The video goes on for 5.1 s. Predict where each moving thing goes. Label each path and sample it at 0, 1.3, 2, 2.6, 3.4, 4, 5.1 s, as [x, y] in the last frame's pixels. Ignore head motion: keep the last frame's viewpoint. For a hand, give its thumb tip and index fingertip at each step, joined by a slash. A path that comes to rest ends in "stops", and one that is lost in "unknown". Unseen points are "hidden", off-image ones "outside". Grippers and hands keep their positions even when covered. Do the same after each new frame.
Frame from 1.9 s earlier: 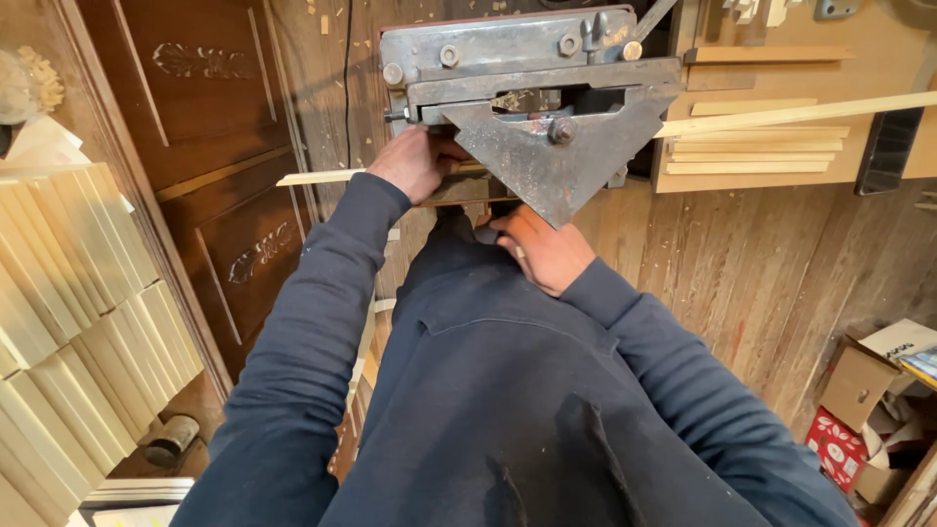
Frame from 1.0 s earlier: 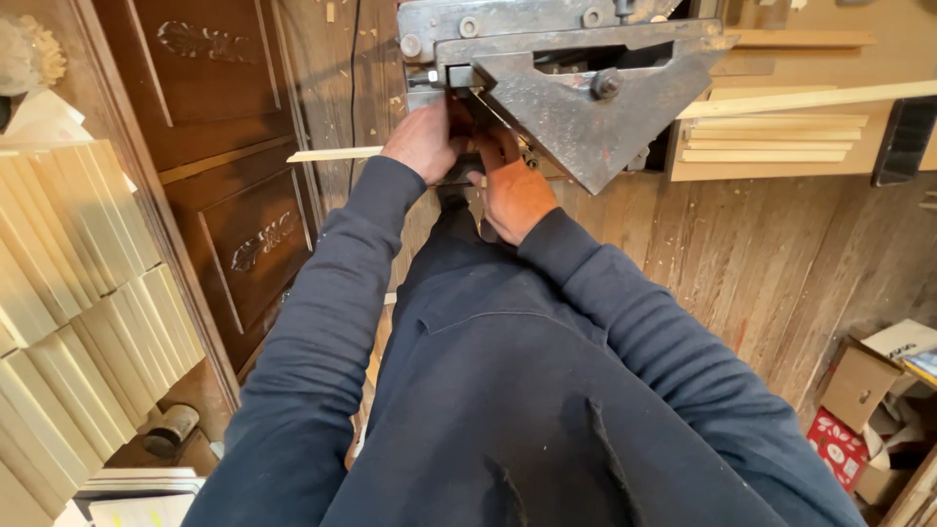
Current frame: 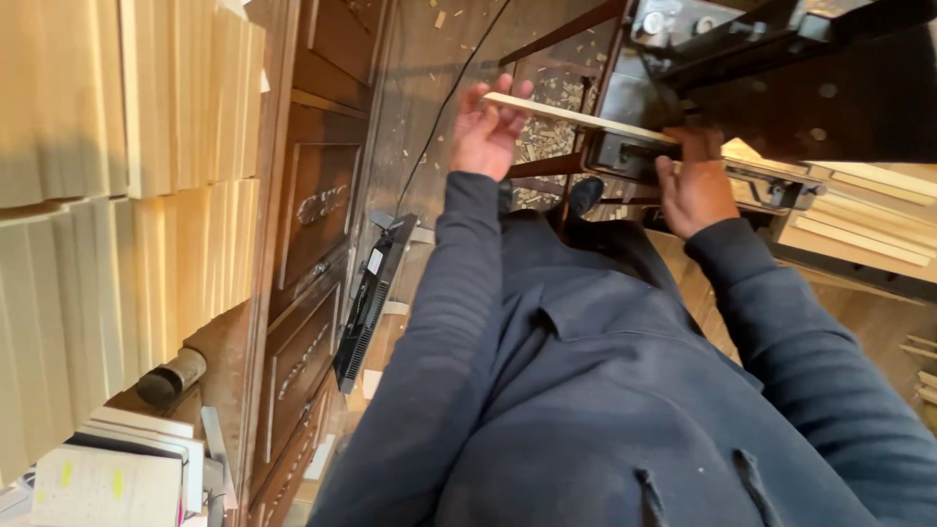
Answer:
short mitred wooden strip: [586, 120] [583, 110] [583, 108] [641, 123] [646, 125] [647, 121] [658, 124]
long thin wooden strip: [747, 152] outside outside outside outside hidden [925, 139]
left hand: [492, 111]/[483, 89] [670, 122]/[674, 120] [656, 127]/[646, 124] [641, 119]/[603, 118] [647, 121]/[602, 131] [646, 121]/[608, 126] [660, 120]/[616, 127]
right hand: [662, 161]/[671, 131] [665, 161]/[708, 110] [655, 163]/[700, 105] [659, 163]/[681, 119] [667, 163]/[690, 116] [668, 154]/[691, 122] [675, 158]/[694, 124]

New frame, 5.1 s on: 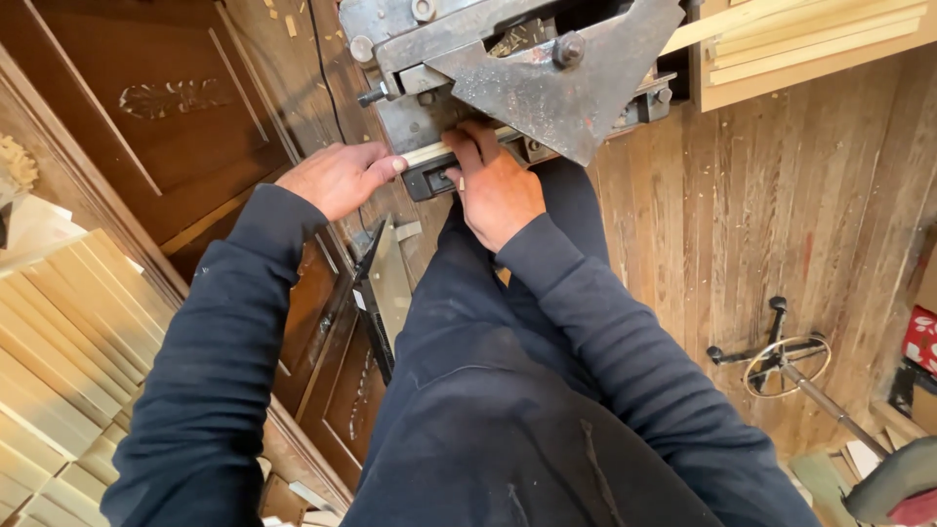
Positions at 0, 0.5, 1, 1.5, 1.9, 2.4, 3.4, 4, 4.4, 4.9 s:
short mitred wooden strip: [413, 157] [410, 159] [410, 159] [409, 160] [409, 161] [407, 153] [255, 215] [193, 186] [486, 261] [657, 219]
long thin wooden strip: [717, 23] [703, 26] [709, 31] [708, 28] [710, 25] [739, 0] hidden hidden [773, 5] [773, 5]
small pale marking stick: [461, 184] [461, 184] [462, 186] [461, 185] [461, 185] hidden hidden [425, 294] [493, 296] [646, 251]
left hand: [401, 162]/[385, 173] [396, 164]/[379, 180] [397, 164]/[372, 184] [397, 164]/[370, 186] [396, 167]/[376, 182] [392, 156]/[379, 172] [242, 223]/[290, 259] [168, 219]/[247, 254] [425, 287]/[433, 313] [604, 268]/[573, 232]
right hand: [452, 177]/[452, 136] [451, 178]/[450, 136] [454, 178]/[451, 138] [454, 179]/[451, 138] [452, 178]/[450, 137] [451, 168]/[447, 131] [447, 192]/[409, 161] [428, 289]/[392, 289] [464, 301]/[442, 284] [683, 209]/[626, 179]

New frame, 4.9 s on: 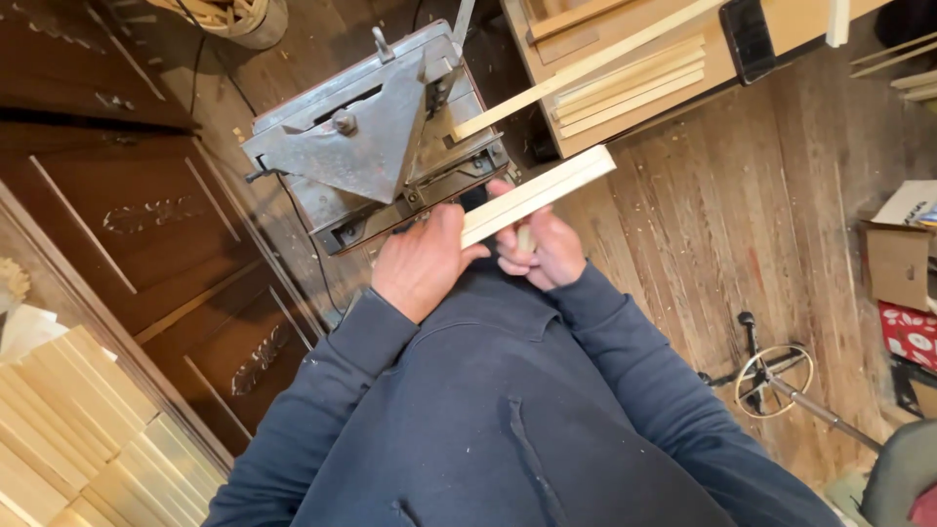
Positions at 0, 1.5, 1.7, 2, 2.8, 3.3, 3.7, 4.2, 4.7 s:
short mitred wooden strip: [512, 206] [582, 192] [585, 172] [555, 133] [546, 125] [550, 127] [550, 129] [537, 124] [529, 121]
long thin wooden strip: [593, 63] [593, 63] [593, 63] [654, 58] [692, 50] [697, 53] [756, 22] [755, 14] [754, 4]
short cut wooden strip: hidden [657, 88] [619, 82] hidden hidden hidden hidden hidden hidden
left hand: [482, 252]/[451, 228] [549, 200]/[549, 196] [549, 178]/[550, 170] [526, 151]/[521, 112] [510, 142]/[502, 136] [522, 137]/[515, 121] [521, 148]/[510, 131] [507, 141]/[508, 138] [504, 154]/[498, 141]
right hand: [538, 198]/[496, 186] [668, 67]/[662, 66] [630, 61]/[635, 24] [630, 66]/[612, 53] [623, 80]/[640, 85] [604, 89]/[608, 92] [563, 107]/[558, 113] [557, 107]/[551, 115] [552, 102]/[551, 107]

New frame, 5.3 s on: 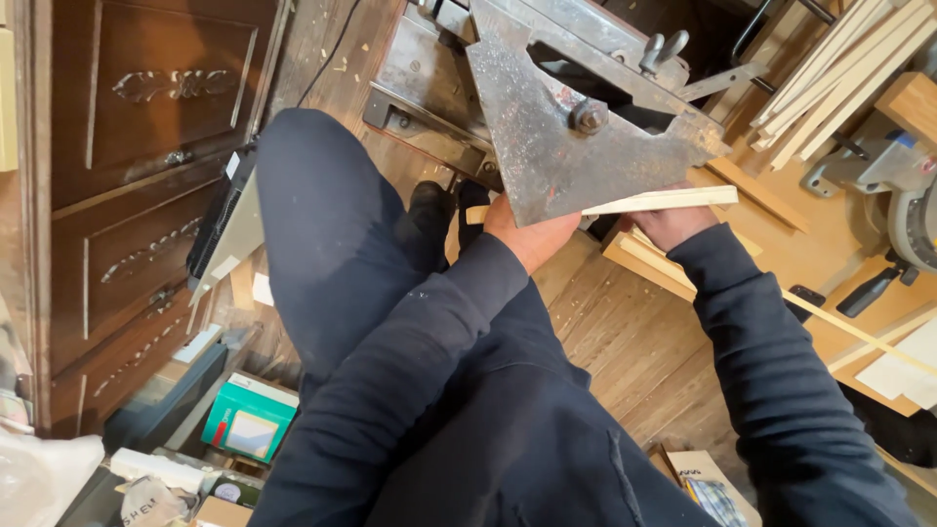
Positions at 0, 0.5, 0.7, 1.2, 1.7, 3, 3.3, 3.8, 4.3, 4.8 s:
short mitred wooden strip: [603, 205] [604, 205] [601, 202] [608, 259] [399, 189] outside outside outside outside outside
long thin wooden strip: [798, 302] [796, 306] [792, 302] [780, 309] [755, 329] [641, 229] [650, 214] [638, 215] [628, 200] [627, 214]
left hand: [560, 181]/[578, 177] [566, 199]/[562, 189] [565, 195]/[559, 187] [568, 230]/[579, 213] [389, 220]/[389, 216] outside outside outside outside outside
right hand: [628, 208]/[626, 213] [630, 204]/[619, 204] [627, 204]/[617, 200] [640, 246]/[648, 234] [622, 289]/[635, 268] [570, 198]/[583, 181] [572, 180]/[585, 165] [559, 182]/[565, 166] [535, 163]/[556, 181] [549, 179]/[559, 182]

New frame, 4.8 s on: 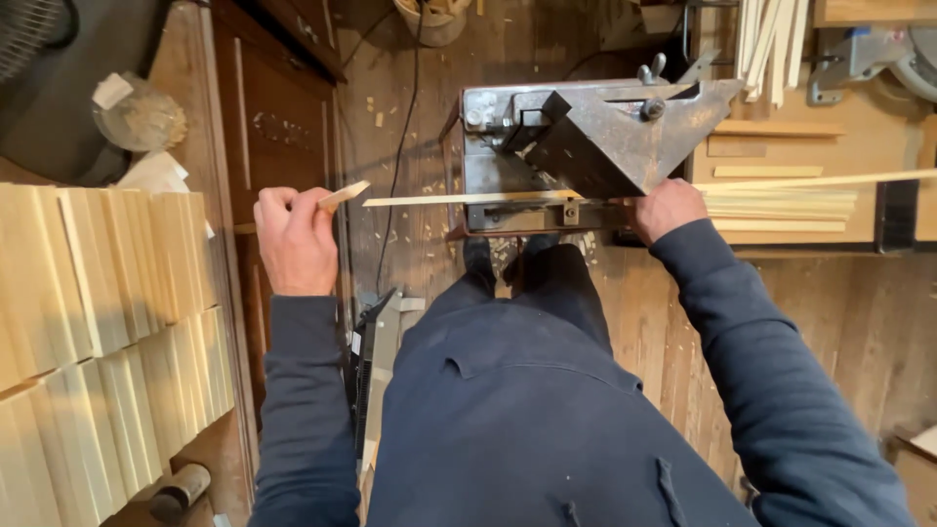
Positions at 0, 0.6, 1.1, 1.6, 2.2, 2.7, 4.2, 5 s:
short mitred wooden strip: [334, 199] [397, 188] [340, 164] [440, 185] [463, 191] [455, 187] [437, 205] [431, 207]
long thin wooden strip: [703, 186] [704, 172] [699, 171] [702, 169] [702, 171] [731, 165] [608, 209] [609, 208]
left hand: [326, 204]/[326, 193] [424, 190]/[424, 167] [325, 150]/[321, 134] [417, 193]/[422, 181] [428, 198]/[447, 187] [419, 196]/[434, 189] [362, 216]/[356, 204] [357, 217]/[349, 207]
right hand: [634, 195]/[640, 193] [630, 182]/[623, 161] [630, 183]/[623, 162] [627, 175]/[620, 156] [624, 178]/[624, 159] [543, 222]/[532, 183] [516, 216]/[508, 202] [518, 215]/[506, 203]

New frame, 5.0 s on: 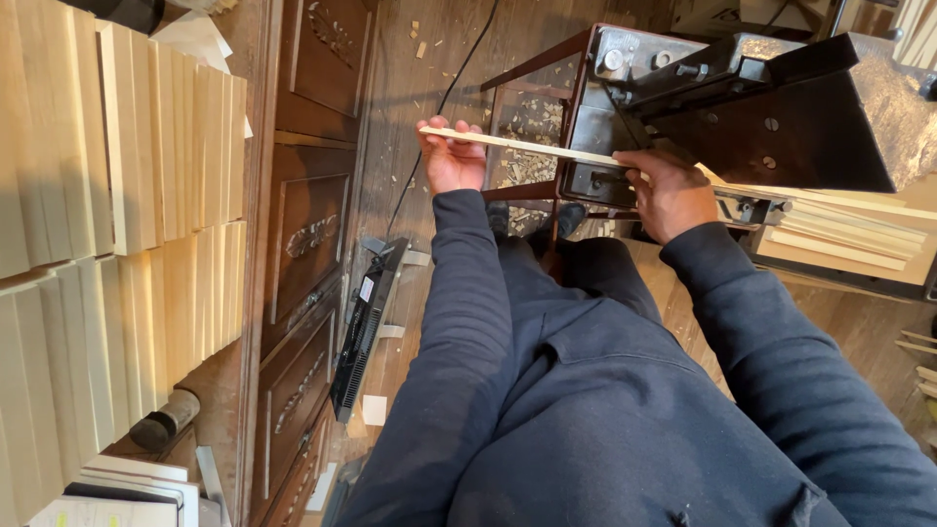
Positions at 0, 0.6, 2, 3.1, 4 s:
short mitred wooden strip: [527, 146] [531, 140] [561, 128] [568, 135] [533, 124]
long thin wooden strip: [747, 187] [747, 180] [908, 171] [894, 175] [892, 170]
small pale marking stick: [644, 177] [648, 173] hidden hidden [627, 111]
left hand: [431, 140]/[423, 127] [429, 133]/[426, 121] [649, 182]/[664, 161] [658, 174]/[671, 168] [619, 112]/[617, 100]
right hand: [632, 176]/[621, 159] [638, 171]/[625, 151] [653, 170]/[656, 139] [650, 183]/[650, 147] [656, 171]/[655, 139]

